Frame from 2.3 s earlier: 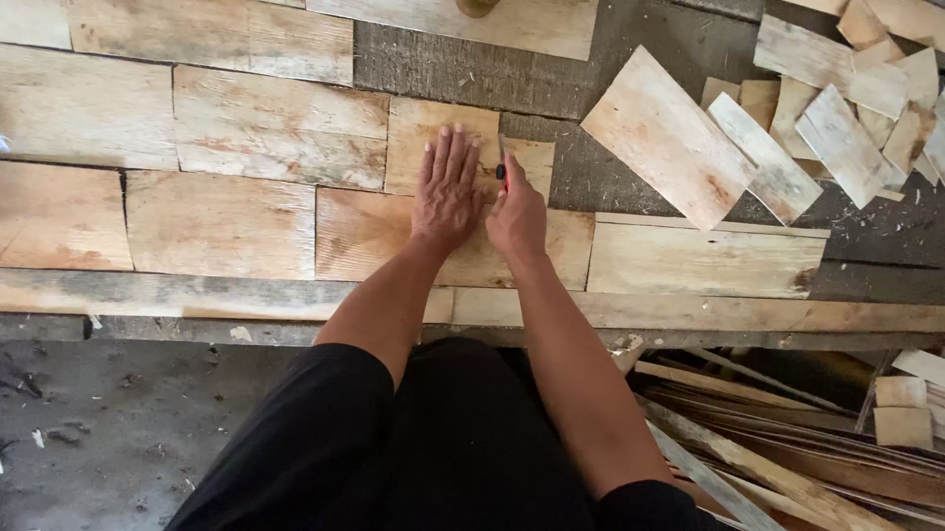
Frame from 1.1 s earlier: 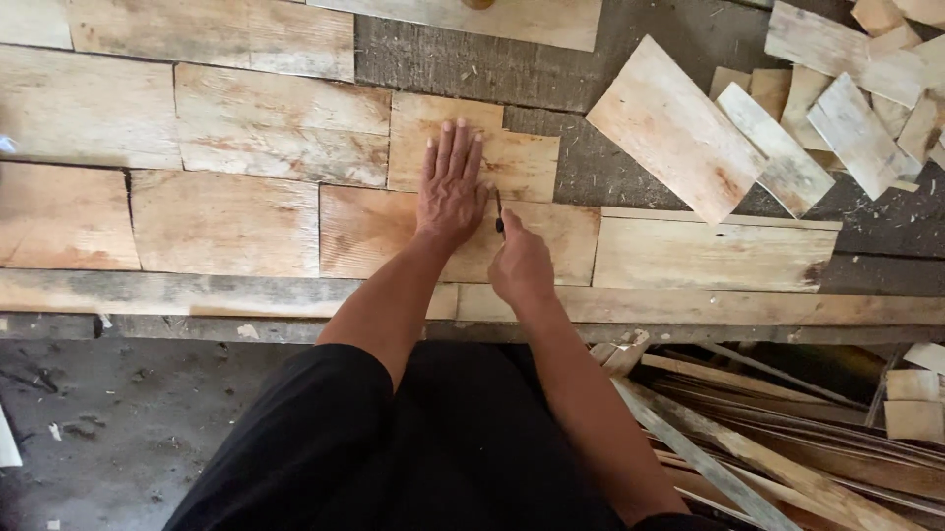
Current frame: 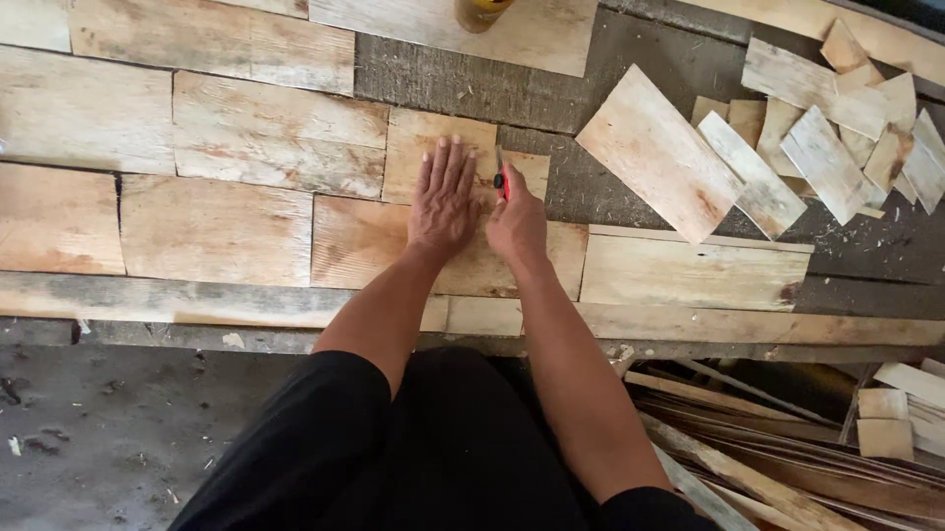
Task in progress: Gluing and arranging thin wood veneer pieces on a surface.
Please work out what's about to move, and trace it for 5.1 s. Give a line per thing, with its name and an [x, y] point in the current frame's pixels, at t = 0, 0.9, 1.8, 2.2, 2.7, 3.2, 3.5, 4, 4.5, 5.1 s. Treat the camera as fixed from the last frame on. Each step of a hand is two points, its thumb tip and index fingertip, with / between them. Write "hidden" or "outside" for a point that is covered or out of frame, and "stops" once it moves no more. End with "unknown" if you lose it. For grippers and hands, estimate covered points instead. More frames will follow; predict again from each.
red utility knife: [501, 178] [491, 223] [547, 205] [571, 179] [556, 163] [580, 207] [588, 191] [666, 191] [513, 166] [504, 173]
small square veneer offcut: [529, 173] [529, 173] [529, 173] [525, 180] [527, 178] [544, 195] [550, 174] [620, 159] stops
left hand: [480, 197]/[468, 150] [480, 194]/[468, 146] [481, 197]/[475, 147] [488, 198]/[488, 155] [492, 195]/[491, 155] [495, 195]/[498, 151] [491, 192]/[493, 147] [489, 187]/[491, 143] stops
right hand: [503, 201]/[512, 161] [495, 247]/[500, 207] [538, 220]/[547, 214] [557, 191]/[571, 186] [542, 177]/[553, 178] [560, 214]/[568, 215] [567, 194]/[573, 198] [655, 186]/[646, 195] [509, 189]/[526, 146] [503, 193]/[515, 144]

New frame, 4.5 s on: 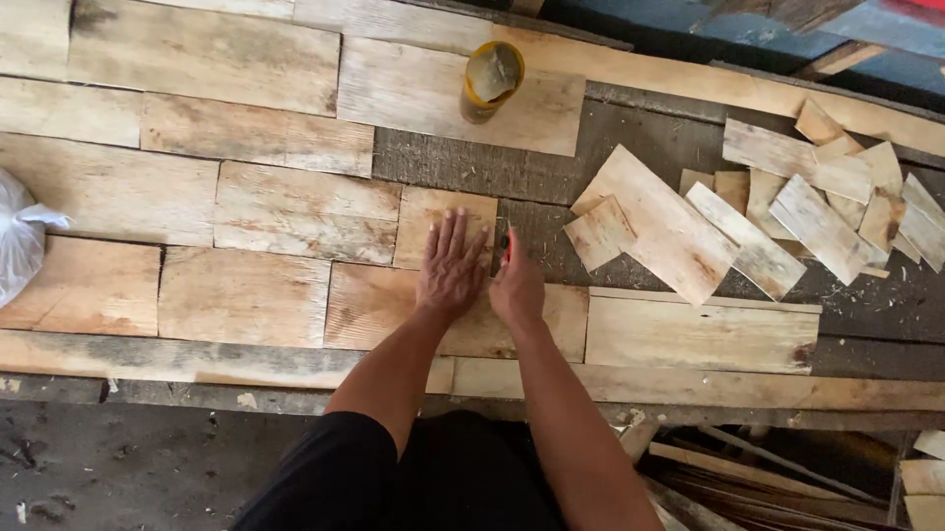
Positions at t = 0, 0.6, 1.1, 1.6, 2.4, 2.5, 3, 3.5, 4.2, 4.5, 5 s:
red utility knife: [505, 245] [498, 251] [510, 292] [494, 305] [499, 312] [495, 307] [543, 288] [620, 252] [841, 370] [770, 302] [728, 283]
small square veneer offcut: [600, 233] [600, 233] [600, 233] [600, 233] [600, 233] [600, 233] [600, 233] [592, 239] [831, 313] [862, 315] [862, 315]
left hand: [484, 260]/[483, 222] [485, 260]/[481, 223] [479, 266]/[478, 224] [487, 278]/[478, 225] stops
right hand: [503, 265]/[515, 227] [498, 268]/[506, 226] [511, 316]/[518, 277] [497, 333]/[503, 294] [493, 348]/[509, 300] [494, 334]/[508, 295] [531, 287]/[538, 289] [580, 256]/[618, 259] [824, 338]/[819, 351] [739, 299]/[744, 309] [700, 279]/[708, 283]

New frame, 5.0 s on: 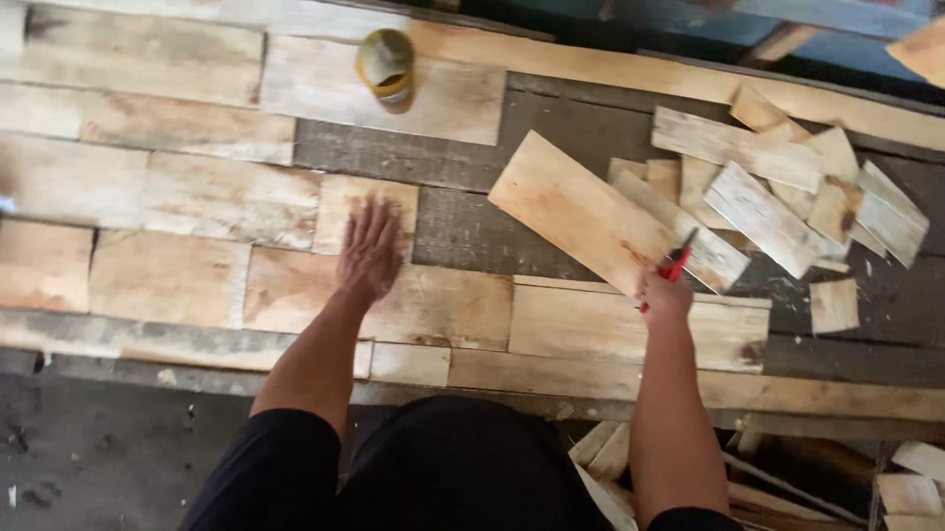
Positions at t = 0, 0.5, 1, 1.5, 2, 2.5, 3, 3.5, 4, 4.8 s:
red utility knife: [673, 265] [622, 228] [609, 231] [603, 231] [605, 231] [611, 229] [609, 228] [609, 227] [607, 228] [608, 236]
large tan veneer sheet: [585, 214] [514, 230] [507, 233] [501, 233] [501, 231] [505, 232] [504, 230] [503, 229] [501, 229] [501, 238]
left hand: [401, 250]/[391, 206] [404, 250]/[393, 207] [412, 252]/[390, 208] [415, 250]/[393, 206] [413, 250]/[392, 203] [411, 250]/[390, 203] [412, 253]/[401, 206] [416, 249]/[423, 213] [411, 258]/[422, 213] [405, 247]/[415, 219]
right hand: [645, 263]/[653, 267] [600, 242]/[607, 243] [588, 244]/[596, 245] [582, 247]/[590, 247] [583, 243]/[589, 243] [587, 242]/[594, 242] [584, 241]/[593, 242] [585, 241]/[592, 241] [583, 241]/[589, 240] [582, 246]/[597, 247]

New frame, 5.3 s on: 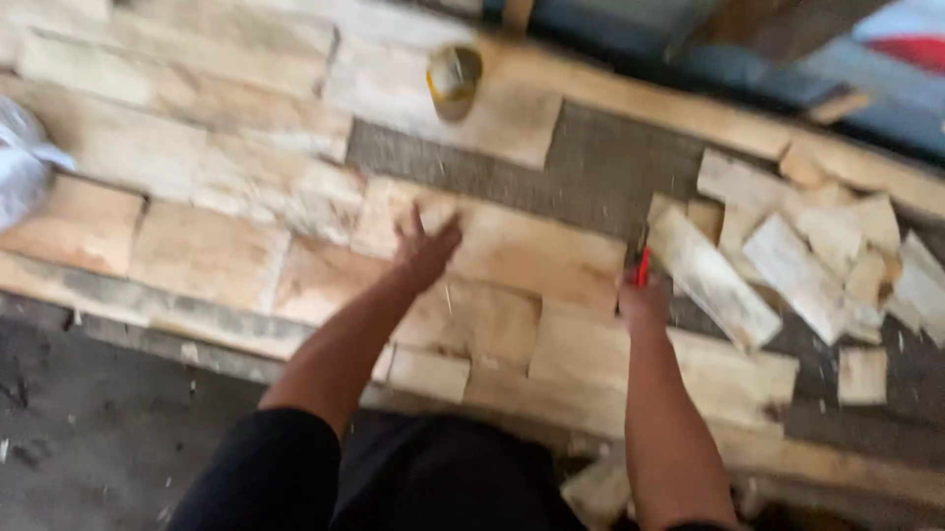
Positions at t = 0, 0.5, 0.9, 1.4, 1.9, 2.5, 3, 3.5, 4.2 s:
red utility knife: [641, 267] [648, 263] [641, 261] [634, 264] [600, 309] [539, 362] stops
left hand: [447, 249]/[457, 225] [446, 256]/[457, 232] [451, 268]/[461, 226] stops
right hand: [619, 276]/[630, 276] [622, 271]/[631, 271] [612, 271]/[620, 272] [607, 275]/[613, 274] [598, 311]/[606, 307] [580, 346]/[599, 320] [599, 331]/[614, 304] [598, 333]/[616, 306] [596, 327]/[606, 299]

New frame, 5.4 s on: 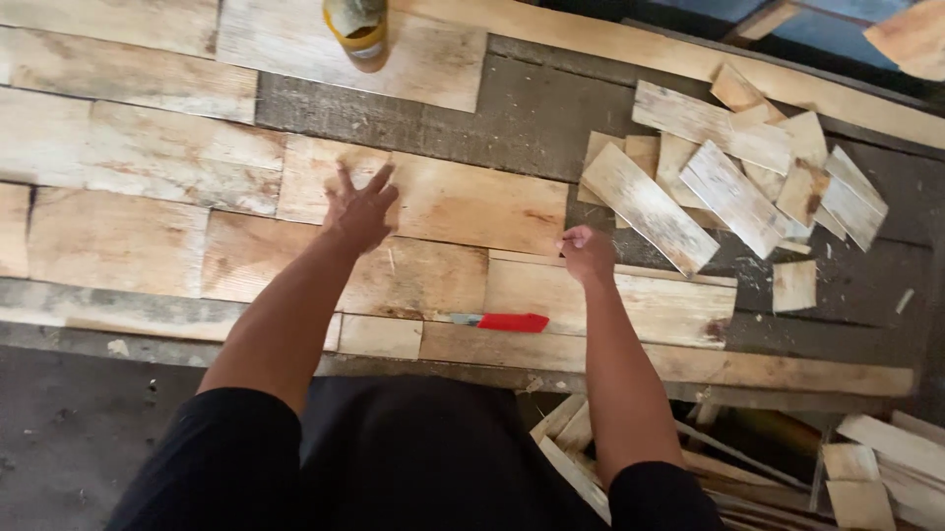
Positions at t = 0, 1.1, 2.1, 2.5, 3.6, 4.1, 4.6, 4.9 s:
left hand: [392, 230]/[394, 186] [380, 220]/[391, 194] [385, 220]/[393, 186] [384, 216]/[389, 186] [388, 219]/[392, 194] [394, 239]/[393, 219] [371, 289]/[381, 271] [376, 270]/[373, 264]
right hand: [558, 242]/[565, 239] [559, 241]/[565, 237] [544, 221]/[559, 210] [463, 220]/[460, 183] [463, 250]/[459, 198] [464, 224]/[461, 192] [457, 229]/[459, 194] [459, 230]/[460, 193]

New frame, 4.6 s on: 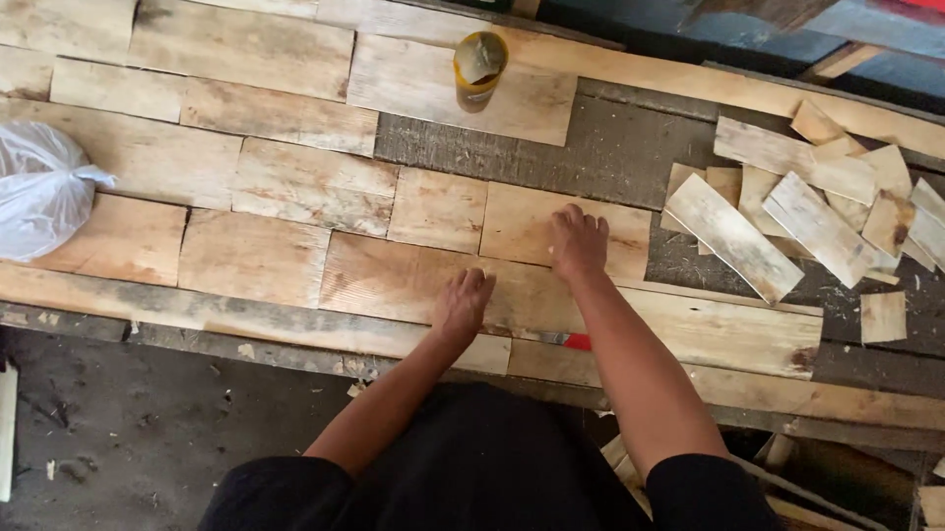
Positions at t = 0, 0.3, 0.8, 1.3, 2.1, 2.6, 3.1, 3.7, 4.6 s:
whitish veneer strip: [820, 229] [820, 229] [820, 229] [820, 229] [820, 229] [790, 226] [873, 222] outside outside
wide grey-stained veneer piece: [759, 198] [759, 198] [759, 198] [759, 198] [759, 198] [759, 198] [759, 198] [759, 198] [825, 203]
left hand: [481, 297]/[491, 281] [479, 284]/[477, 278] [479, 282]/[487, 273] [435, 342]/[432, 338] [396, 406]/[367, 407] [441, 422]/[409, 420] [464, 398]/[434, 396] [477, 388]/[452, 383] [500, 379]/[468, 371]
right hand: [553, 250]/[557, 218] [553, 252]/[556, 218] [556, 250]/[557, 218] [555, 249]/[558, 215] [653, 272]/[667, 243] [785, 270]/[827, 225] [837, 278]/[904, 238] [827, 259]/[830, 241] [842, 236]/[837, 214]

